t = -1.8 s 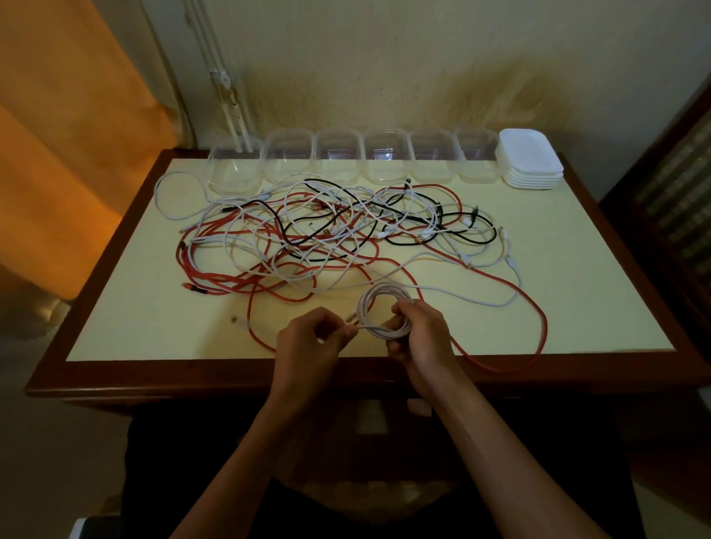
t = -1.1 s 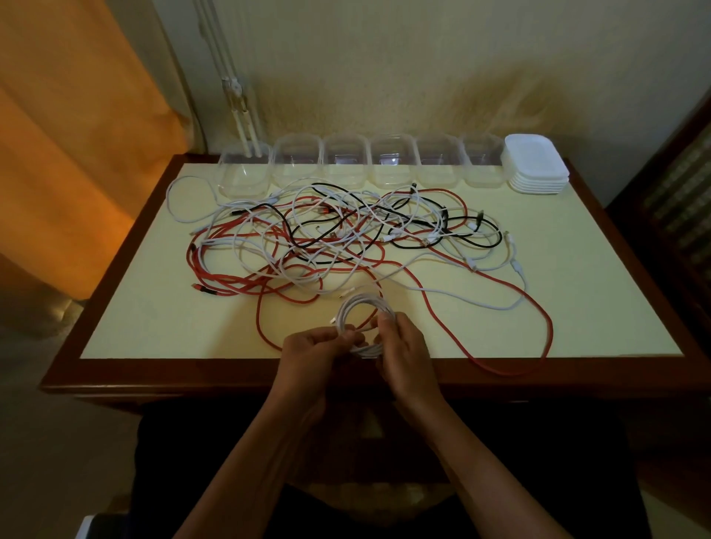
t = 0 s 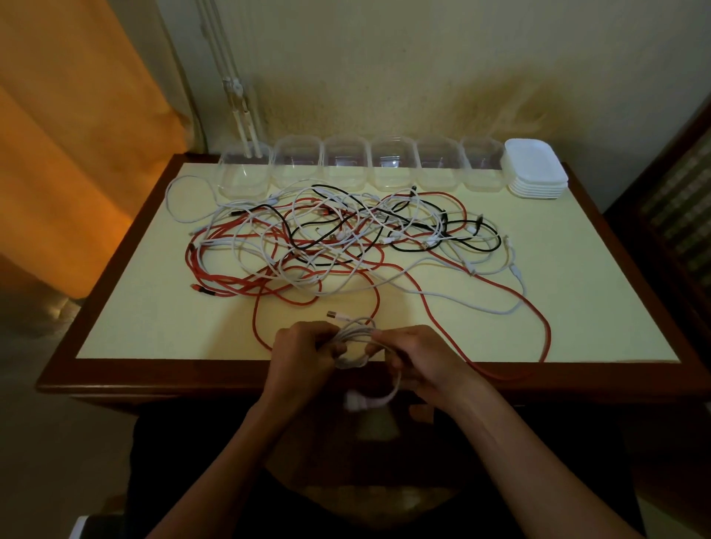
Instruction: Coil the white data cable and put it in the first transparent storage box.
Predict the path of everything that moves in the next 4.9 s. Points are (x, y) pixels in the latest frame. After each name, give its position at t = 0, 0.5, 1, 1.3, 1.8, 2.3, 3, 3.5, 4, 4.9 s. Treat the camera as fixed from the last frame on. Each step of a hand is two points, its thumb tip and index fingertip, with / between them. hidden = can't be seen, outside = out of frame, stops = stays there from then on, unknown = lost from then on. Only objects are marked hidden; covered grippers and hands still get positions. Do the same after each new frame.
coiled white data cable: (355, 343) (355, 361) (349, 362) (347, 360) (357, 351) (360, 349) (368, 332) (380, 332) (396, 314) (388, 300)
left hand: (341, 344)/(350, 335) (339, 344)/(350, 347) (347, 330)/(362, 338) (342, 326)/(355, 336) (363, 318)/(369, 328) (371, 311)/(379, 313) (371, 321)/(374, 330) (377, 342)/(394, 344) (336, 317)/(332, 297) (351, 325)/(359, 310)
right hand: (370, 334)/(362, 354) (368, 334)/(367, 327) (366, 345)/(359, 330) (377, 339)/(374, 331) (375, 332)/(364, 331) (373, 331)/(363, 310) (378, 329)/(366, 327) (397, 334)/(384, 342) (416, 324)/(401, 330) (417, 305)/(405, 301)

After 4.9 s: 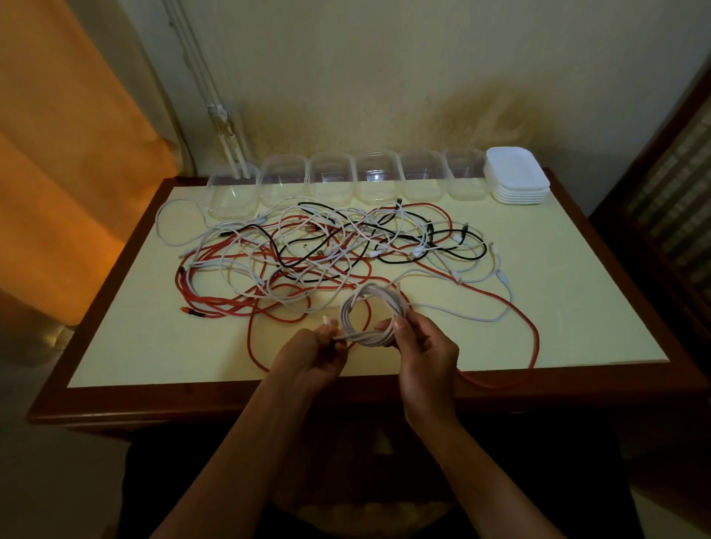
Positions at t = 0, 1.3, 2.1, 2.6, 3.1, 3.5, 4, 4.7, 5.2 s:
coiled white data cable: (372, 315) (349, 296) (293, 259) (313, 296) (327, 305) (319, 299) (311, 284) (219, 163) (234, 201)
left hand: (338, 341)/(345, 326) (335, 297)/(340, 295) (286, 257)/(299, 252) (310, 270)/(321, 275) (329, 274)/(332, 287) (315, 259)/(315, 283) (310, 253)/(312, 278) (195, 211)/(182, 203) (215, 210)/(213, 201)
right hand: (400, 319)/(387, 315) (370, 296)/(370, 289) (301, 244)/(302, 221) (307, 276)/(320, 268) (345, 269)/(344, 269) (341, 269)/(344, 273) (328, 260)/(328, 265) (241, 153)/(236, 157) (240, 189)/(242, 180)

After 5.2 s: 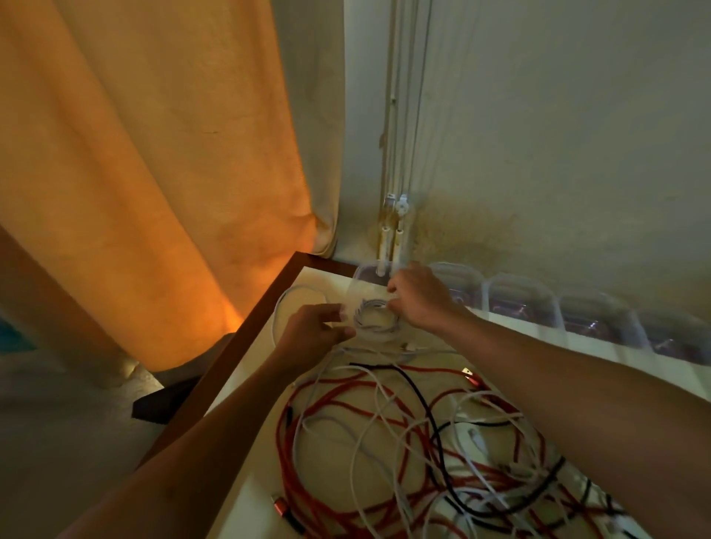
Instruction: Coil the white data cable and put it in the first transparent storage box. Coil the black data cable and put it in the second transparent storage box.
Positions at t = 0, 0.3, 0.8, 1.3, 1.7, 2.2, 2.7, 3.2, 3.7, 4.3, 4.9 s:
black data cable: (572, 495) (572, 495) (572, 495) (572, 495) (572, 495) outside (651, 497) (658, 386) outside (690, 136) outside
tangled pile of red, white and black cables: (428, 456) (428, 456) (428, 456) (428, 456) (532, 496) (550, 520) outside outside outside outside outside
left hand: (355, 329)/(353, 312) (353, 327)/(333, 296) (511, 425)/(500, 393) outside outside (566, 530)/(578, 536) outside outside unknown
right hand: (389, 300)/(391, 286) (419, 300)/(420, 290) (547, 414)/(549, 431) outside outside outside outside outside unknown

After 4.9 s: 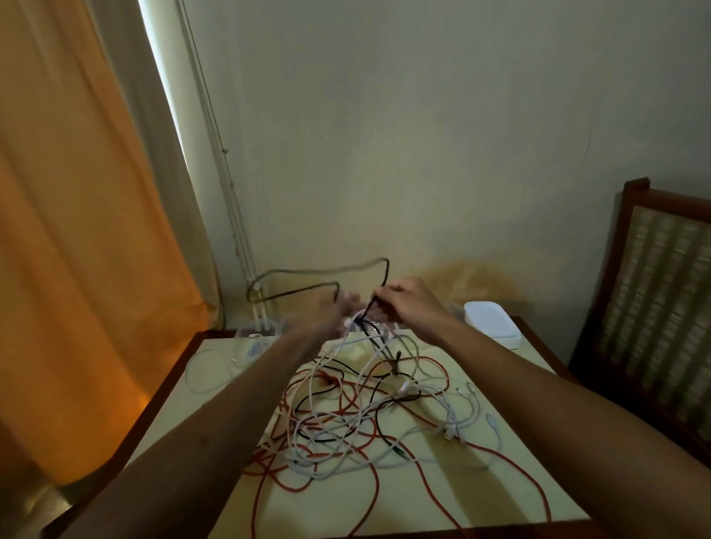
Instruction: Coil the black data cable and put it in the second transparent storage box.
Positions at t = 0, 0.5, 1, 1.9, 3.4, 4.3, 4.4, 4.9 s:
black data cable: (378, 291) (389, 278) (379, 272) (371, 400) (392, 369) (426, 396) (432, 398) (404, 411)
tangled pile of red, white and black cables: (344, 411) (342, 412) (344, 414) (330, 414) (330, 414) (338, 412) (336, 412) (333, 418)
left hand: (348, 288)/(361, 297) (330, 344)/(341, 357) (370, 349)/(359, 359) (285, 346)/(295, 353) (283, 379)/(295, 371) (368, 388)/(364, 393) (339, 389)/(335, 393) (373, 390)/(366, 395)
right hand: (379, 293)/(375, 305) (413, 254)/(410, 259) (409, 258)/(388, 257) (428, 349)/(409, 354) (396, 380)/(392, 384) (428, 399)/(419, 393) (430, 404)/(425, 397) (404, 426)/(395, 421)

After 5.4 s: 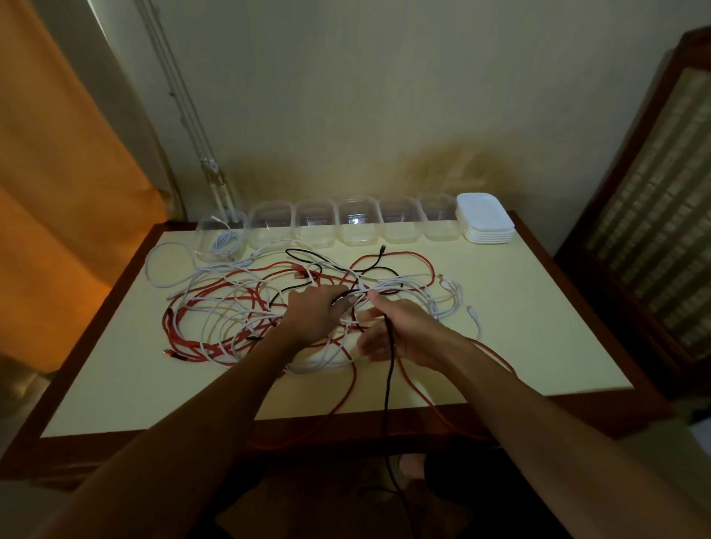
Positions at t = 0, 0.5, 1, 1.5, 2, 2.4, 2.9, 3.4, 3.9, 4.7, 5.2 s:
black data cable: (389, 328) (425, 328) (422, 315) (422, 313) (424, 313) (429, 356) (343, 343) (314, 366) (344, 361) (347, 380) (299, 375)
left hand: (352, 295)/(347, 308) (342, 312)/(337, 317) (344, 297)/(343, 303) (342, 281)/(345, 282) (327, 283)/(328, 285) (356, 323)/(361, 343) (347, 339)/(366, 329) (320, 341)/(332, 344) (345, 355)/(367, 355) (332, 369)/(331, 378) (286, 348)/(297, 344)
right hand: (365, 293)/(353, 325) (395, 303)/(382, 309) (383, 290)/(376, 299) (354, 291)/(370, 304) (374, 282)/(367, 303) (363, 341)/(369, 352) (348, 318)/(344, 327) (334, 399)/(323, 405) (358, 324)/(360, 342) (347, 350)/(338, 360) (325, 433)/(316, 437)

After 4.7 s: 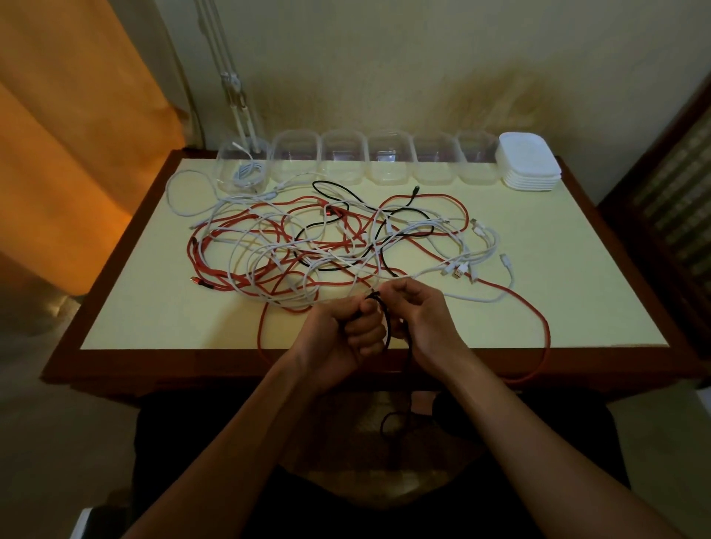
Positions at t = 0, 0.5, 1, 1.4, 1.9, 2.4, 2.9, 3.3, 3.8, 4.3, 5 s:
black data cable: (381, 315) (331, 308) (366, 314) (367, 316) (364, 325) (335, 297) (363, 318) (376, 328) (334, 308) (370, 338) (350, 296)
left hand: (366, 303)/(367, 311) (317, 280)/(330, 277) (362, 313)/(383, 318) (353, 293)/(359, 305) (357, 312)/(364, 313) (297, 255)/(324, 277) (361, 290)/(387, 321) (372, 309)/(371, 330) (297, 272)/(336, 291) (373, 305)/(389, 333) (332, 275)/(337, 282)
right hand: (382, 286)/(372, 295) (357, 364)/(346, 368) (387, 282)/(372, 282) (375, 299)/(362, 293) (375, 315)/(358, 301) (364, 365)/(352, 357) (386, 283)/(375, 302) (384, 284)/(379, 306) (364, 368)/(354, 377) (385, 304)/(373, 314) (374, 342)/(357, 343)

